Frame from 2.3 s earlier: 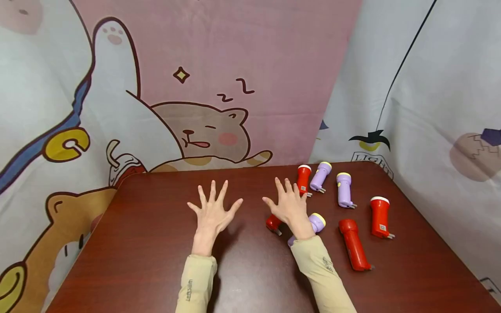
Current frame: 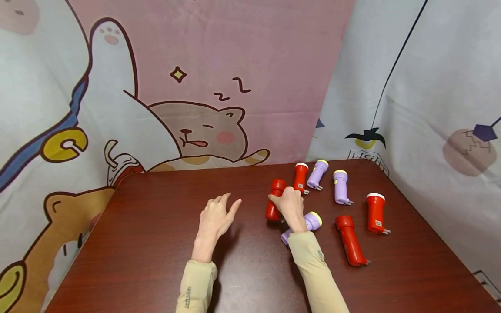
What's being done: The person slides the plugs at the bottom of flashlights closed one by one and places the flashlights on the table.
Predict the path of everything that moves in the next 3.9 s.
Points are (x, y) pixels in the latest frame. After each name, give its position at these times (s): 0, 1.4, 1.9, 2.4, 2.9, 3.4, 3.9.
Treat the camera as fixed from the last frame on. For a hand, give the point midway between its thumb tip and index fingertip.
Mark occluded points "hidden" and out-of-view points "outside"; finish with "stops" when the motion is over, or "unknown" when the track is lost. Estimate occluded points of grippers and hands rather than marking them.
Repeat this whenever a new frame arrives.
all-red flashlight: (276, 201) (266, 195) (265, 194) stops
left hand: (238, 198) (265, 210) (264, 210) (259, 208) stops
right hand: (278, 199) (270, 195) (268, 193) stops

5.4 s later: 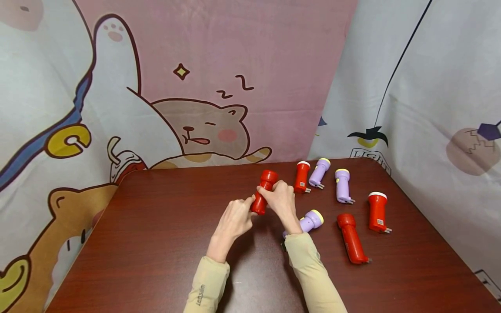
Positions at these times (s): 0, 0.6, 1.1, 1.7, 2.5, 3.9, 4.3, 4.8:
all-red flashlight: (264, 193) (263, 194) (261, 193) (243, 190) (205, 204) stops
left hand: (255, 207) (255, 208) (256, 207) (199, 199) (179, 204) (207, 208) stops
right hand: (267, 191) (266, 192) (264, 190) (244, 188) (205, 203) (238, 194) (285, 197) (311, 214)

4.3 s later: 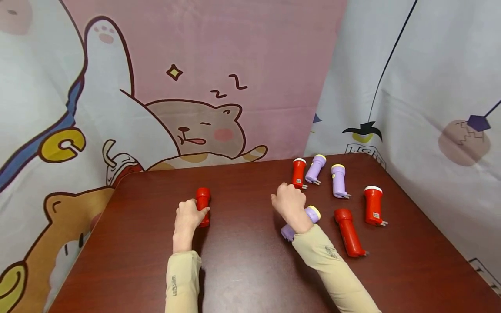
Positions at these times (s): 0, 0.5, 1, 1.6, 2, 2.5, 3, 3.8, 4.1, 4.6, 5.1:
purple flashlight with yellow rim: (301, 223) (298, 224) (299, 220) (297, 216) (295, 209) (288, 200) (283, 195) (278, 195) stops
left hand: (205, 210) (205, 210) (204, 210) (204, 210) (203, 208) (206, 202) (234, 198) (276, 209) stops
right hand: (281, 195) (308, 211) (308, 209) (303, 209) (299, 204) (292, 197) (287, 194) (283, 192) stops

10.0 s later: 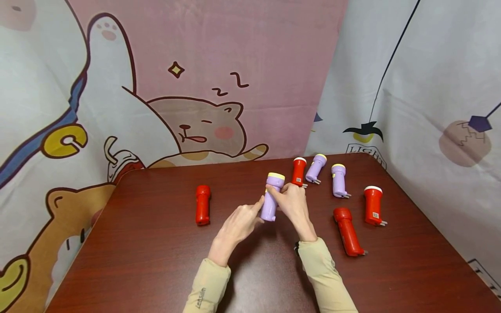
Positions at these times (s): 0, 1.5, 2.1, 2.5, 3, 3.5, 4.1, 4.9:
purple flashlight with yellow rim: (272, 197) (262, 199) (228, 201) (221, 203) stops
left hand: (267, 210) (205, 205) stops
right hand: (275, 193) (263, 196) (228, 199) (220, 198) (218, 198) (218, 198) (222, 196) (278, 169)

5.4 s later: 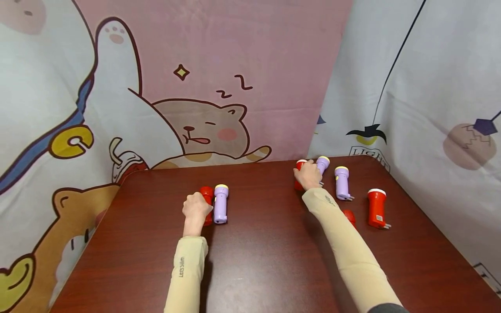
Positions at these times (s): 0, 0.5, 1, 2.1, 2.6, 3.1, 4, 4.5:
red flashlight with white rim: (300, 175) (302, 174) (299, 175) (288, 177) (284, 178) (283, 177) (278, 179) (272, 183)
left hand: (207, 205) (207, 205) (207, 205) (207, 205) (207, 206) (209, 209) (251, 196) (271, 198)
right hand: (305, 166) (300, 173) (301, 175) (290, 178) (287, 178) (286, 177) (280, 179) (274, 182)

